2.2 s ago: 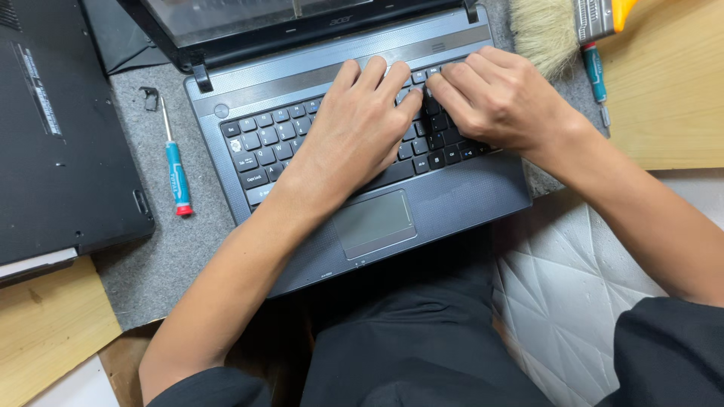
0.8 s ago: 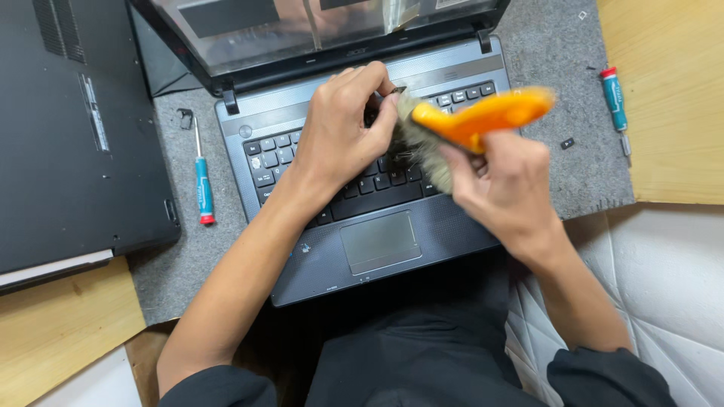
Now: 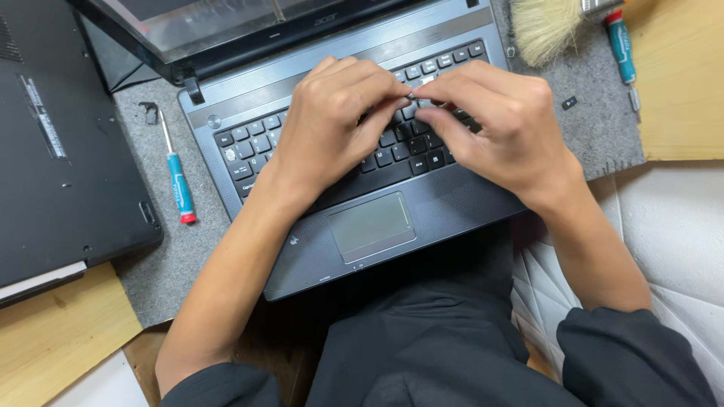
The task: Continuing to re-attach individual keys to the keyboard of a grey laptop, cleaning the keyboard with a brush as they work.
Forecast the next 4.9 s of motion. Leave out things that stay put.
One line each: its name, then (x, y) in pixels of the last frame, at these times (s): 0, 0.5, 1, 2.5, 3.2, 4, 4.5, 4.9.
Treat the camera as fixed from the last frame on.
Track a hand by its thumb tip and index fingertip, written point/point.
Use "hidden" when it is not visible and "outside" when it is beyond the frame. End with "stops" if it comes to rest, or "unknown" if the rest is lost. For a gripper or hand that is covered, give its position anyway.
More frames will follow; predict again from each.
paintbrush with orange handle: (597, 7) (597, 7) (597, 7) (605, 2) (534, 88) (597, 61) stops
small square black keycap: (411, 96) (428, 84) (425, 82) hidden hidden hidden hidden hidden
left hand: (403, 102)/(401, 104) (398, 95)/(399, 94) (417, 113)/(413, 89) (445, 77)/(447, 94) (432, 70)/(443, 85) (432, 64)/(443, 67) (444, 69)/(436, 74) (443, 65)/(459, 57)
right hand: (422, 106)/(424, 100) (451, 84)/(437, 92) (443, 83)/(432, 85) outside (562, 93)/(560, 80) (518, 63)/(525, 39) (614, 135)/(672, 113) (585, 160)/(639, 124)

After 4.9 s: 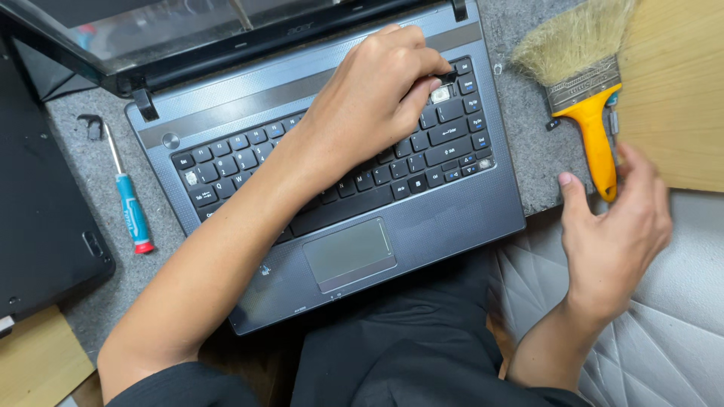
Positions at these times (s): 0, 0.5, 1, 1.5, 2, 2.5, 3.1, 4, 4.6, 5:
paintbrush with orange handle: (585, 87) (586, 33) (498, 93) (604, 14) (619, 5) stops
black Backspace keycap: (445, 78) (440, 64) (429, 18) (444, 46) (445, 73) (444, 72) (444, 76) (445, 87) (459, 84) (456, 87)
left hand: (429, 87)/(447, 79) (422, 71)/(443, 69) (410, 31)/(431, 19) (426, 53)/(450, 47) (433, 84)/(452, 73) (437, 86)/(453, 76) (440, 91)/(448, 82) (427, 101)/(449, 97) (406, 120)/(413, 132) (422, 123)/(429, 132)
right hand: (567, 184)/(622, 151) (703, 115)/outside (517, 73)/(524, 61) outside/(666, 9) (509, 71)/(505, 54) (458, 69)/(460, 70) (463, 74)/(461, 73) (464, 84)/(457, 82) (483, 102)/(463, 106) (470, 97)/(473, 109)

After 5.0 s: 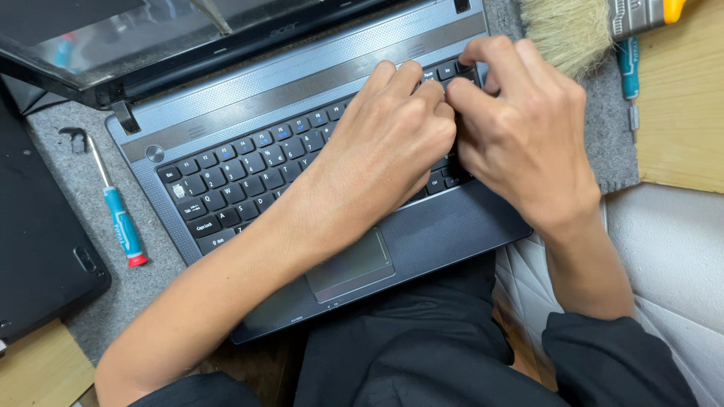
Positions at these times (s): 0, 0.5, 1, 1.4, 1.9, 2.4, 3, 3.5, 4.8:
left hand: (419, 130)/(427, 139) (412, 134)/(419, 146) (434, 122)/(429, 124) (432, 124)/(420, 131) (418, 126)/(428, 124) (421, 135)/(422, 133) (423, 138)/(417, 153) (428, 127)/(422, 123) (428, 119)/(409, 132)
right hand: (471, 101)/(474, 114) (462, 120)/(447, 100) (466, 113)/(458, 113) (470, 111)/(463, 107) (484, 102)/(477, 94) (462, 121)/(455, 116) (464, 109)/(451, 94) (464, 109)/(458, 92) (477, 103)/(472, 88)

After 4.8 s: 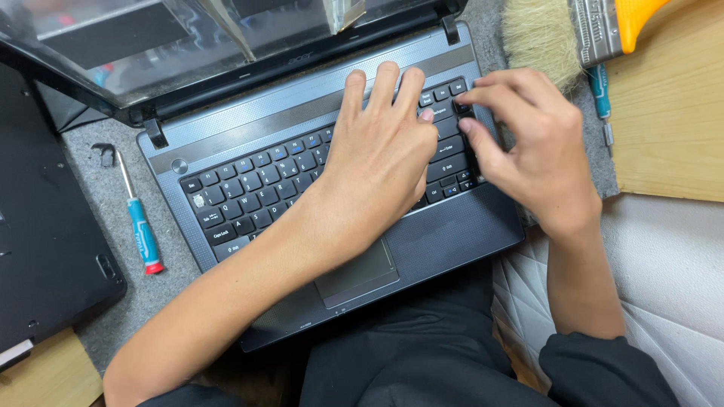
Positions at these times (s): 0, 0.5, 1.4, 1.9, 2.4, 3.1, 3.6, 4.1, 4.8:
paintbrush with orange handle: (597, 28) (597, 28) (596, 29) (589, 50) (582, 33) stops
black Home keycap: (463, 106) (462, 105) (454, 92) (430, 65) (449, 95) (461, 103) (458, 105) stops
left hand: (427, 134)/(410, 146) (420, 141)/(421, 145) (448, 107)/(445, 107) (425, 80)/(425, 86) (448, 110)/(448, 104) (438, 105)/(445, 105) (438, 105)/(442, 106) (436, 105)/(441, 106) (436, 106)/(436, 108)
right hand: (469, 121)/(465, 108) (471, 111)/(477, 110) (603, 41)/(690, 32) (560, 52)/(605, 64) (492, 100)/(508, 86) (478, 108)/(466, 110) (477, 110)/(465, 108) (461, 115)/(469, 127) (474, 119)/(469, 117)

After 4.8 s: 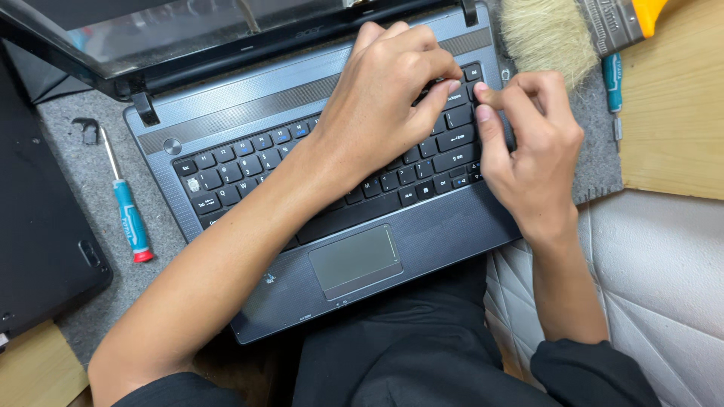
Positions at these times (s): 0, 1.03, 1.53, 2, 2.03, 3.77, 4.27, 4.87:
paintbrush with orange handle: (611, 23) (611, 23) (529, 74) (445, 126) (396, 154) (367, 191) stops
black Home keycap: (476, 92) (455, 107) stops
black Tab keycap: (206, 203) hidden hidden (185, 218) (184, 218) (226, 284) (220, 299) (198, 241)
left hand: (454, 89)/(453, 91) (169, 222)/(172, 248) (158, 215)/(186, 234) (151, 220)/(174, 229) (150, 219)/(174, 227) (204, 287)/(216, 276) (197, 302)/(213, 289) (171, 241)/(179, 248)

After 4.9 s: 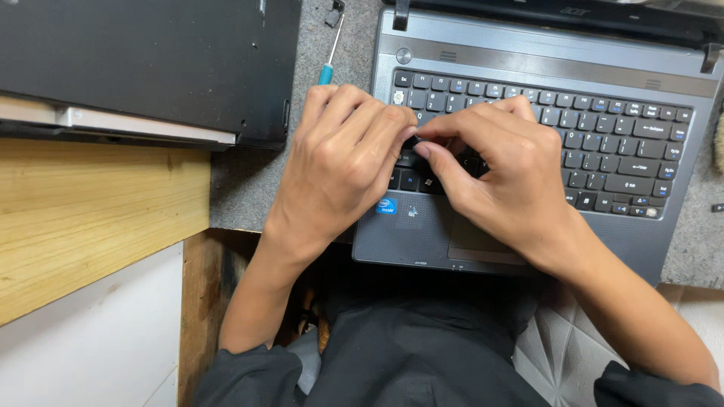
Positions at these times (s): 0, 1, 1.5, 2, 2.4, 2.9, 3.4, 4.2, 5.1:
small black arrow keycap: (717, 207) (717, 207) (717, 207) (717, 207) (717, 207) (717, 207) (717, 207) (717, 207) (678, 210)
black Tab keycap: (411, 139) (402, 119) (402, 118) (401, 117) (402, 117) (400, 119) (406, 116) stops
left hand: (405, 124)/(401, 136) (363, 118)/(393, 118) (364, 121)/(384, 126) (378, 120)/(397, 107) (377, 121)/(396, 106) (386, 134)/(395, 114) (381, 125)/(393, 110) (420, 121)/(428, 114) (382, 129)/(389, 129)
right hand: (424, 148)/(425, 147) (419, 119)/(417, 128) (416, 125)/(417, 120) (406, 136)/(417, 128) (415, 114)/(418, 126) (411, 130)/(414, 130) (429, 118)/(420, 115) (519, 100)/(509, 101) (716, 208)/(711, 201)

